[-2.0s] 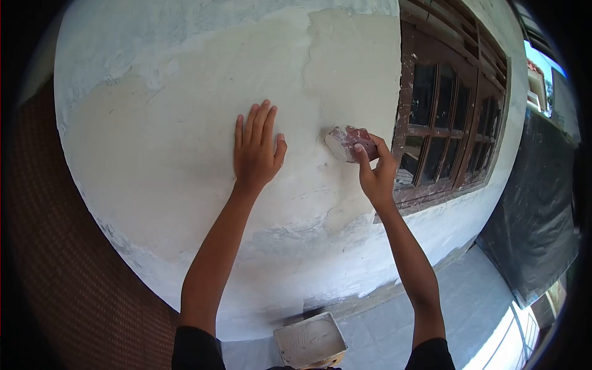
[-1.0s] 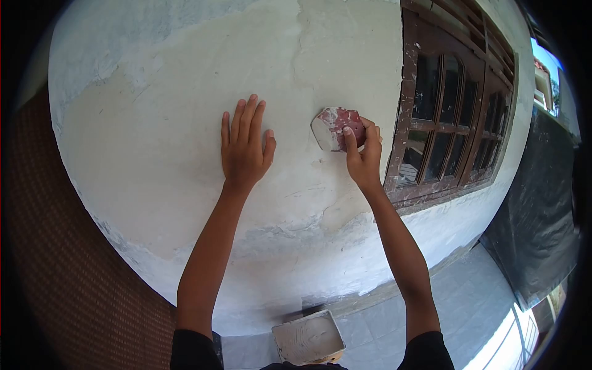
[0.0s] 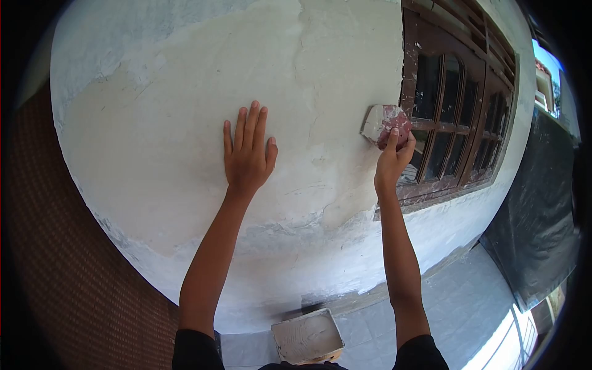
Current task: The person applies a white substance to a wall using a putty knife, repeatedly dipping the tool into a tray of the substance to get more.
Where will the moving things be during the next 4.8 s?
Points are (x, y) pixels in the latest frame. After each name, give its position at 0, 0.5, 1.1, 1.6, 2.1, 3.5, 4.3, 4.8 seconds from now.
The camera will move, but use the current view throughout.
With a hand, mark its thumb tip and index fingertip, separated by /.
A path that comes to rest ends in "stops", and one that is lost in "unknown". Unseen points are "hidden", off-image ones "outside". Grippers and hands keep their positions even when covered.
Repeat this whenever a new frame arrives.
red putty scraper coated in white plaster: (386, 127) (350, 138) (394, 116) (372, 113) (338, 115) (400, 110) (350, 106) (375, 101)
right hand: (395, 129)/(399, 125) (359, 139)/(363, 130) (394, 119)/(398, 115) (381, 117)/(384, 110) (354, 111)/(362, 103) (396, 113)/(403, 109) (366, 108)/(368, 97) (383, 104)/(387, 96)

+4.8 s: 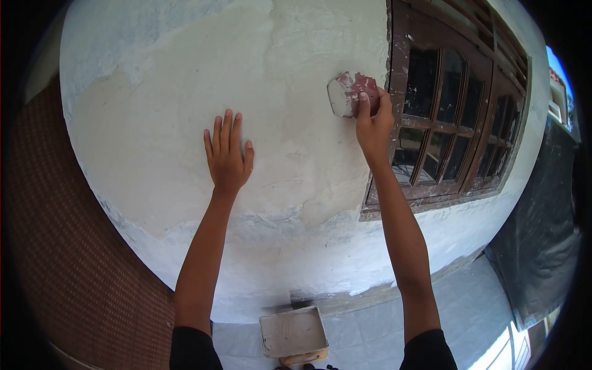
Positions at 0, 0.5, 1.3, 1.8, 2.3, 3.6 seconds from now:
red putty scraper coated in white plaster: (353, 94) (359, 72) (362, 78) (366, 107) (372, 115) (390, 122)
right hand: (361, 98)/(367, 90) (361, 73)/(370, 65) (362, 81)/(369, 78) (371, 112)/(376, 107) (384, 122)/(389, 117) (389, 123)/(395, 119)

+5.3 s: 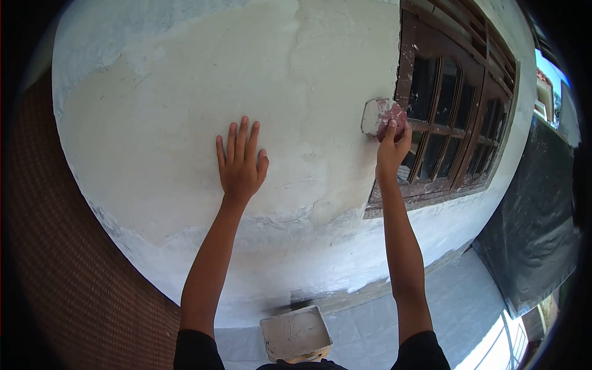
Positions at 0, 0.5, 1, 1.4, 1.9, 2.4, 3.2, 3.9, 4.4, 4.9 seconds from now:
red putty scraper coated in white plaster: (384, 118) (393, 118) (382, 119) (392, 122) (380, 122) (374, 120) (399, 129) (338, 124) (352, 124) (371, 125)
right hand: (390, 121)/(395, 115) (396, 121)/(399, 116) (390, 123)/(393, 117) (399, 126)/(401, 124) (385, 126)/(389, 122) (377, 123)/(380, 119) (402, 131)/(403, 128) (357, 121)/(363, 112) (369, 123)/(372, 115) (385, 128)/(387, 124)

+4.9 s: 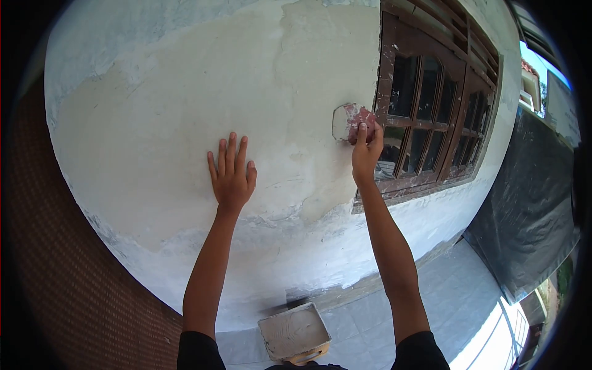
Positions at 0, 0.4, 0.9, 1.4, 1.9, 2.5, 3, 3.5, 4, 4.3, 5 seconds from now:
red putty scraper coated in white plaster: (354, 124) (360, 127) (377, 136) (375, 174) (340, 239) (304, 317) (288, 345) (277, 350) (278, 351) (280, 351) (275, 346)
left hand: (248, 162)/(244, 138) (248, 163)/(244, 139) (248, 164)/(244, 141) (252, 190)/(246, 163) (258, 269)/(246, 253) (256, 339)/(249, 333) (270, 365)/(264, 361) unknown
right hand: (367, 126)/(369, 122) (372, 130)/(375, 127) (381, 139)/(386, 136) (384, 176)/(383, 173) (350, 237)/(348, 232) (310, 314)/(309, 311) (293, 343)/(290, 339) (282, 349)/(278, 348) (283, 348)/(278, 347) (284, 347)/(280, 346) (278, 342)/(276, 342)

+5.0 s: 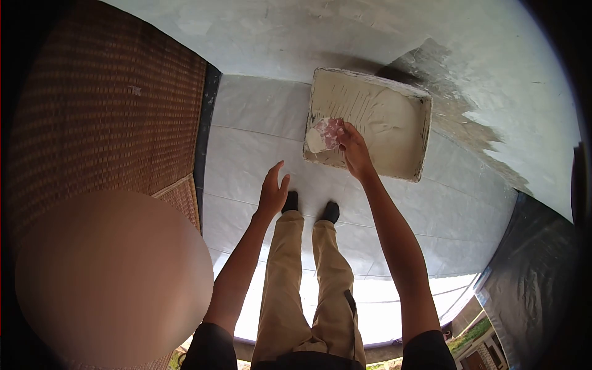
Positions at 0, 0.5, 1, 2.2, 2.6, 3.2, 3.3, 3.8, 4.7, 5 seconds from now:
red putty scraper coated in white plaster: (326, 135) (454, 100) hidden hidden hidden hidden hidden hidden hidden hidden
right hand: (338, 131)/(332, 127) (472, 116)/(463, 92) unknown

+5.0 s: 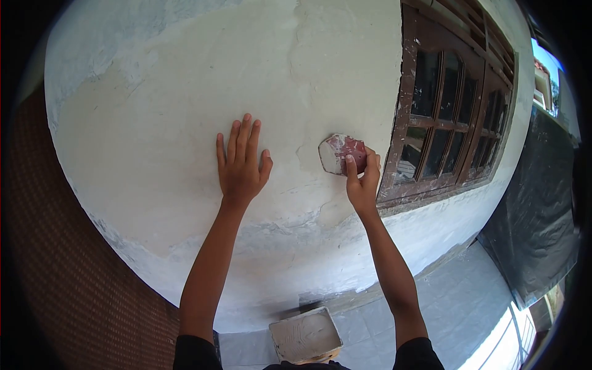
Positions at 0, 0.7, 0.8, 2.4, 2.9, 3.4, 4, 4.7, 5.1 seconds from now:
red putty scraper coated in white plaster: (342, 154) (354, 149) (377, 141) (378, 140) (376, 138) (395, 140) (406, 148) (399, 149) (395, 147)
right hand: (357, 154)/(366, 144) (367, 149)/(376, 139) (383, 145)/(389, 139) (385, 143)/(392, 137) (389, 140)/(396, 133) (396, 141)/(399, 135) (408, 151)/(410, 147) stops

